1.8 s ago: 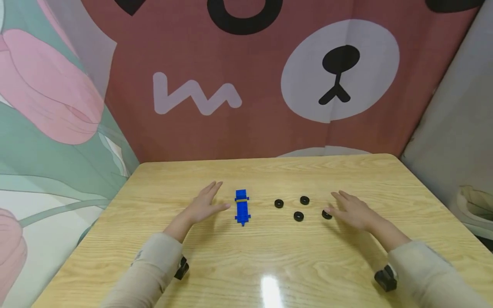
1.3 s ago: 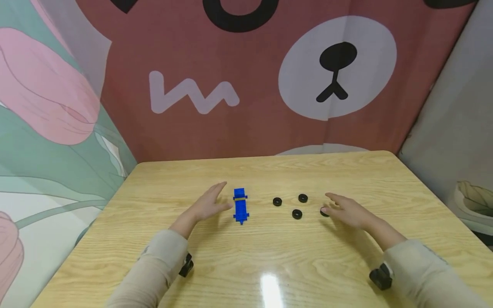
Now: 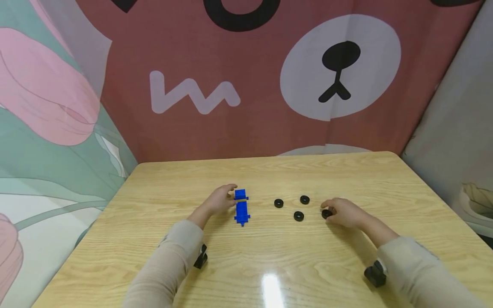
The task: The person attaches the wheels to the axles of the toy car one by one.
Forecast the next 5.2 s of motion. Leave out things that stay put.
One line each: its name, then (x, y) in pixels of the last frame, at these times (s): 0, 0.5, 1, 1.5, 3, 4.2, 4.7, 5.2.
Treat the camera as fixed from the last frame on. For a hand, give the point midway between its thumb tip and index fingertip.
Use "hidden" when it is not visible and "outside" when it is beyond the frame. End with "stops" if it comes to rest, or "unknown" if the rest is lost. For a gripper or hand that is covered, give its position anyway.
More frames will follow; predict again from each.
blue toy car body: (241, 207) (241, 207) (242, 207) (244, 207) (254, 209) (268, 216) (270, 219) (272, 220)
black toy wheel: (327, 213) (328, 213) (328, 211) (326, 209) (307, 200) (293, 201) (286, 204) (284, 205)
left hand: (239, 194) (242, 194) (244, 194) (244, 195) (253, 197) (269, 201) (272, 202) (274, 204)
right hand: (325, 214) (327, 217) (327, 215) (326, 211) (308, 202) (293, 202) (287, 204) (285, 205)

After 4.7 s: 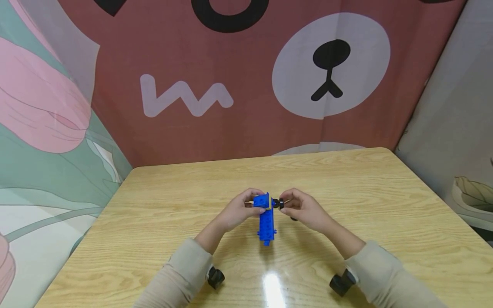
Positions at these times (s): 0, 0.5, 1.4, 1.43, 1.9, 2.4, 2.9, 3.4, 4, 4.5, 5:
black toy wheel: (281, 204) (279, 205) (277, 206) (277, 206) (275, 208) (274, 207) (271, 208) (271, 207) stops
right hand: (282, 204) (281, 205) (278, 207) (278, 206) (276, 206) (276, 205) (274, 206) (273, 203) (272, 206) stops

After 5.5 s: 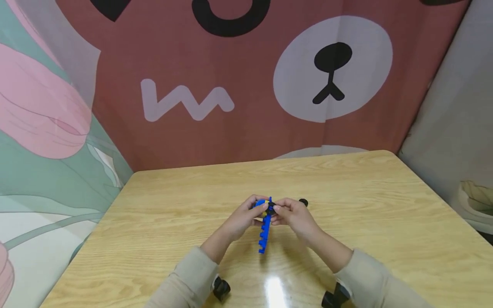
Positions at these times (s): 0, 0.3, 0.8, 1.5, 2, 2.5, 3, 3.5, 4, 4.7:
blue toy car body: (266, 225) (268, 226) (269, 224) (264, 219) (258, 219) (255, 217) stops
black toy wheel: (271, 209) (272, 208) (272, 207) (266, 201) (260, 201) (255, 199) stops
left hand: (270, 202) (268, 208) (268, 209) (261, 205) (256, 205) (251, 204) stops
right hand: (274, 208) (275, 208) (275, 207) (291, 206) (302, 207) (304, 213) (299, 219) (296, 222) (296, 222) (292, 218)

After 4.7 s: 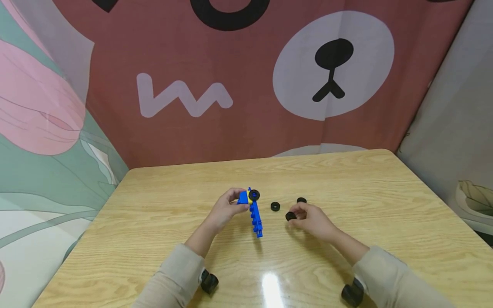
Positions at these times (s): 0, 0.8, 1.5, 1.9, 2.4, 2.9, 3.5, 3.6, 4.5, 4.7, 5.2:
blue toy car body: (255, 212) (256, 212) (259, 213) (259, 212) (260, 213) (260, 214) (261, 214) (261, 214) (266, 210) stops
black toy wheel: (254, 195) (256, 195) (259, 196) (260, 196) (261, 197) (262, 198) (263, 198) (263, 198) (266, 194) stops
black toy wheel: (291, 216) (279, 218) (268, 222) (266, 222) (267, 225) (265, 226) (266, 228) (266, 228) (268, 224) stops
left hand: (250, 200) (252, 199) (254, 200) (256, 199) (257, 200) (257, 201) (258, 201) (259, 200) (261, 196) (263, 200) (264, 204)
right hand: (291, 218) (280, 220) (268, 224) (266, 225) (266, 224) (266, 224) (266, 222) (266, 222) (268, 220) stops

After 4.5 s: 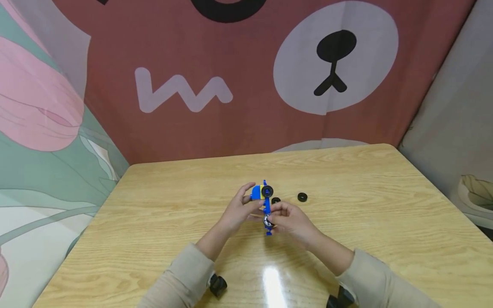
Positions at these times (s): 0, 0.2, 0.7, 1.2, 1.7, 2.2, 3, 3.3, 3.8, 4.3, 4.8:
left hand: (262, 192) (264, 196) (265, 200) stops
right hand: (269, 217) (270, 215) (272, 214) (274, 215) (273, 215) (275, 216) (275, 213) (274, 214) (273, 219) (274, 223) (277, 223)

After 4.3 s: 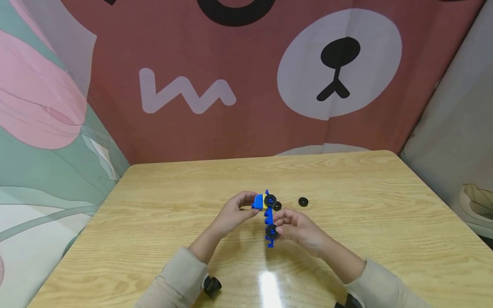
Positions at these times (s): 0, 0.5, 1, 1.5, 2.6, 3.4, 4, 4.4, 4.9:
blue toy car body: (269, 216) (271, 218) (270, 218) (265, 219) (267, 217) (267, 214) (264, 213) (259, 212) (259, 209)
black toy wheel: (272, 232) (275, 232) (277, 228) (276, 226) (282, 213) (280, 204) (277, 202) (272, 202) (272, 199)
left hand: (261, 203) (263, 205) (262, 204) (260, 205) (258, 210) (255, 211) (253, 211) (249, 210) (248, 206)
right hand: (276, 226) (279, 227) (279, 223) (278, 223) (283, 217) (293, 206) (309, 197) (307, 200) (304, 203)

